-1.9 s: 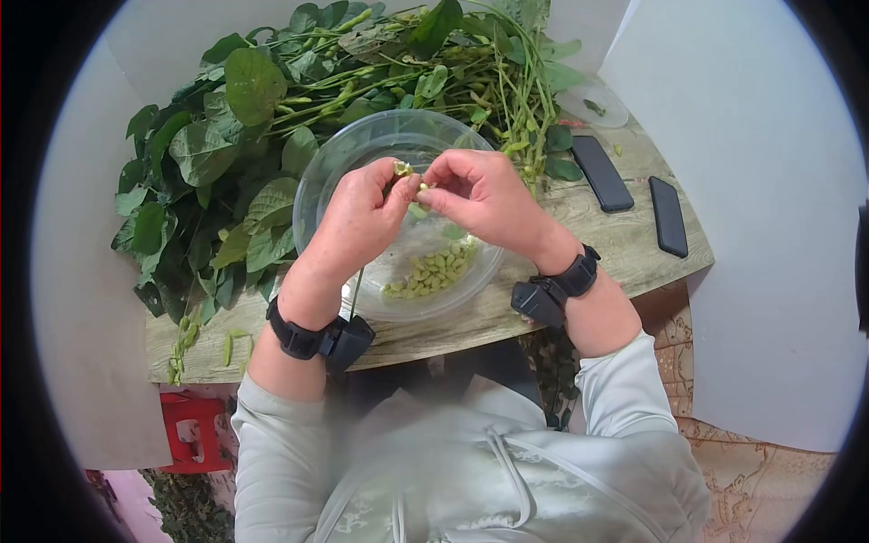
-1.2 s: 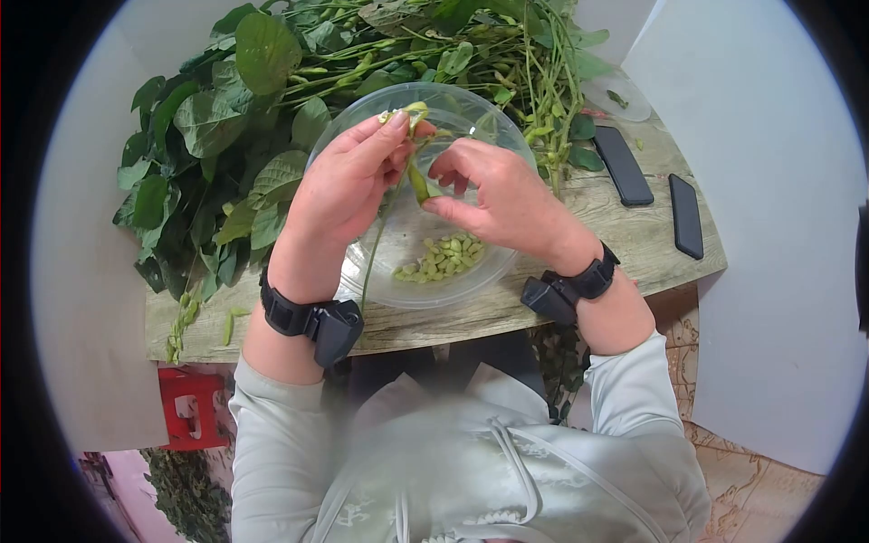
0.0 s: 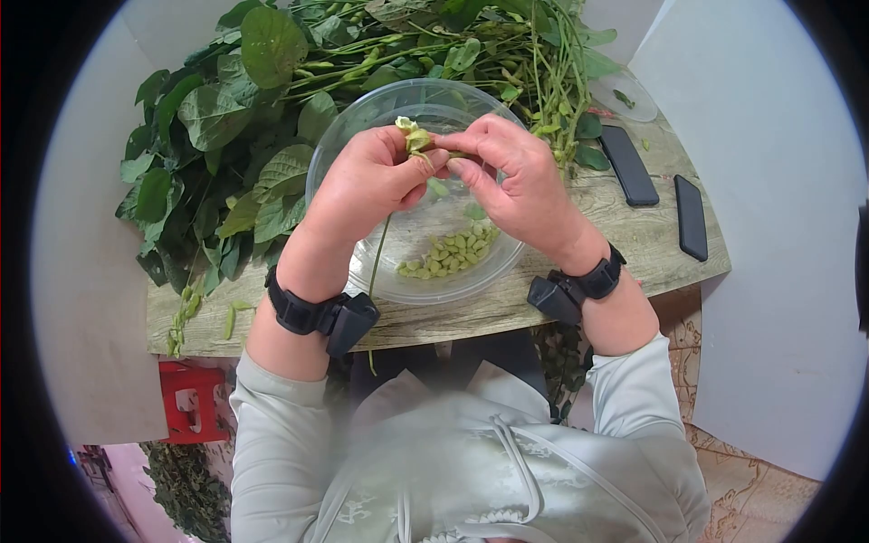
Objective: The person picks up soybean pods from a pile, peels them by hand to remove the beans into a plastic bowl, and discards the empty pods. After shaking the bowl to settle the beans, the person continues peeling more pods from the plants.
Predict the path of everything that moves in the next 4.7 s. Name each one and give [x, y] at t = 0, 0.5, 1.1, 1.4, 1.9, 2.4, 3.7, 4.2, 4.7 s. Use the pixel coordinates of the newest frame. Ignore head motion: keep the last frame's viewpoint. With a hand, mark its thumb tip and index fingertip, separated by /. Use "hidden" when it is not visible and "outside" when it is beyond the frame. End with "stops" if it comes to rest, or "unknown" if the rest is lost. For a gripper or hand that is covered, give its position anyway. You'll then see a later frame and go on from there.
thin soybean sprig with pods: [420, 143] [423, 141] [436, 153] [429, 148] [423, 151] [429, 155] [411, 156] [428, 166] [384, 164]
left hand: [442, 157]/[445, 157] [451, 157]/[449, 149] [456, 164]/[456, 160] [455, 158]/[446, 172] [454, 160]/[444, 173] [463, 163]/[456, 153] [437, 165]/[430, 160] [438, 165]/[432, 149] [387, 177]/[381, 162]
right hand: [458, 167]/[448, 142] [482, 138]/[500, 153] [473, 156]/[476, 154] [471, 161]/[470, 166] [466, 166]/[468, 170] [468, 158]/[476, 164] [440, 185]/[455, 182] [445, 178]/[446, 171] [454, 191]/[448, 174]

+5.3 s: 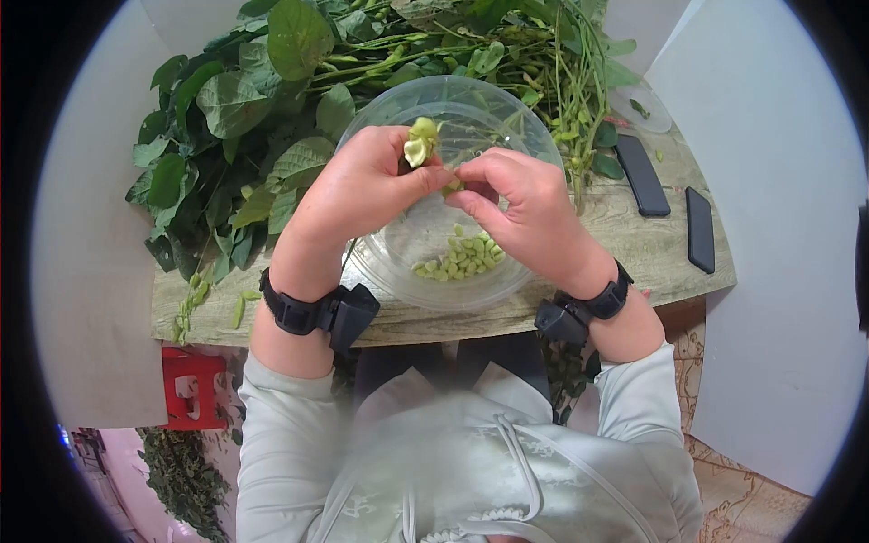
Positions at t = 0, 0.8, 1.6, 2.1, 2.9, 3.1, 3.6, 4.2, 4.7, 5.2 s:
thin soybean sprig with pods: [426, 149] [410, 148] [337, 368] hidden hidden hidden hidden hidden hidden hidden
leafy soybean stalk: [582, 102] [582, 102] [582, 102] [586, 103] [623, 87] [617, 86] [614, 87] [617, 87] [597, 86] [640, 145]
single green soybean pod: hidden hidden hidden hidden hidden [579, 91] [576, 99] [570, 117] [511, 137] [499, 146]
left hand: [447, 172]/[432, 177] [431, 164]/[414, 161] [314, 366]/[316, 339] [475, 187]/[470, 167] [569, 82]/[570, 65] [573, 93]/[564, 93] [566, 99]/[555, 101] [550, 127]/[533, 130] [493, 142]/[489, 155] [484, 155]/[475, 155]
right hand: [459, 196]/[463, 177] [490, 199]/[495, 195] [583, 102]/[593, 116] [560, 139]/[615, 99] [602, 87]/[613, 80] [593, 90]/[607, 78] [590, 92]/[603, 79] [594, 93]/[610, 84] [566, 108]/[596, 133] [534, 118]/[549, 98]

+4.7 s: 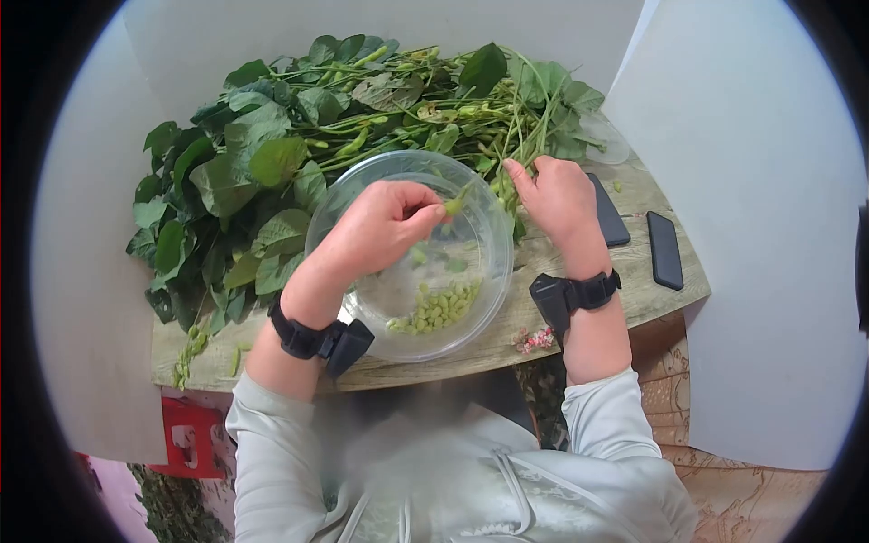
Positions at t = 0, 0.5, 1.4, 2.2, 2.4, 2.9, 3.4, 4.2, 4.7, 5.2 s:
leafy soybean stalk: [535, 141] [567, 197] stops
single green soybean pod: [454, 206] [443, 216] [435, 221] [435, 240] [430, 247] [432, 242] [435, 232] [417, 258] [422, 253] [428, 229]
left hand: [437, 213]/[437, 223] [429, 227]/[425, 225] [425, 231]/[421, 227] [428, 244]/[431, 240] [423, 246]/[423, 245] [424, 245]/[421, 246] [428, 246]/[425, 244] [426, 229]/[421, 247] [433, 233]/[429, 249] [416, 214]/[419, 222]
right hand: [507, 167]/[540, 184] [468, 190]/[481, 169] [489, 193]/[484, 179] [439, 249]/[453, 241] [435, 255]/[450, 249] [440, 249]/[454, 247] [444, 242]/[452, 239] [441, 248]/[447, 243] [445, 251]/[450, 247] [447, 232]/[457, 230]

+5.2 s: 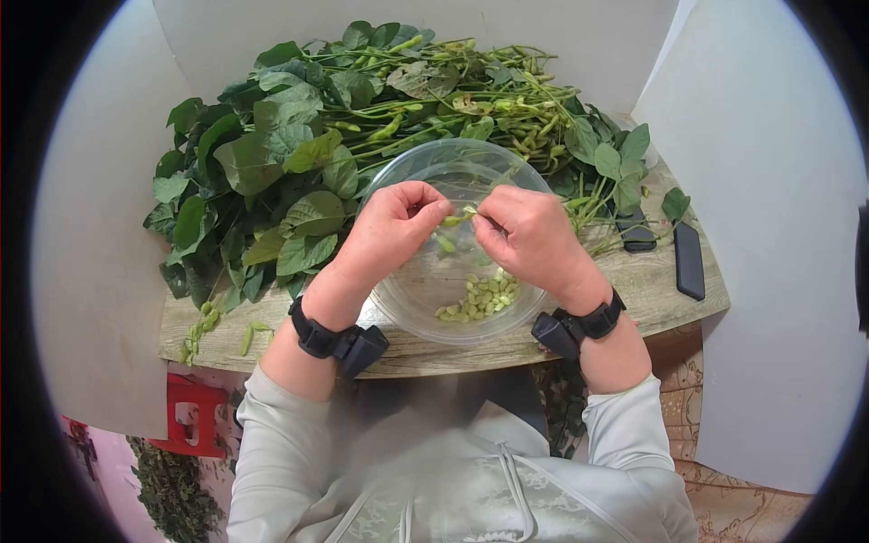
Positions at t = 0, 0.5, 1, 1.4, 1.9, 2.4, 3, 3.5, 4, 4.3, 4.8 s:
single green soybean pod: [459, 217] [473, 207] [467, 216] [471, 224] [468, 223] [452, 226] [475, 205] [468, 210] [469, 220] [468, 220] [476, 215]
left hand: [447, 202]/[449, 211] [466, 211]/[455, 235] [463, 212]/[463, 233] [462, 227]/[453, 234] [464, 211]/[455, 242] [440, 197]/[448, 223] [444, 229]/[461, 225] [449, 223]/[463, 223] [459, 225]/[467, 218] [457, 220]/[463, 212] [462, 227]/[468, 213]
right hand: [479, 222]/[489, 220] [484, 219]/[488, 208] [478, 230]/[481, 225] [475, 234]/[488, 237] [479, 239]/[489, 236] [476, 242]/[485, 238] [489, 216]/[486, 204] [474, 229]/[479, 216] [470, 233]/[477, 222] [472, 236]/[477, 224] [477, 232]/[484, 221]

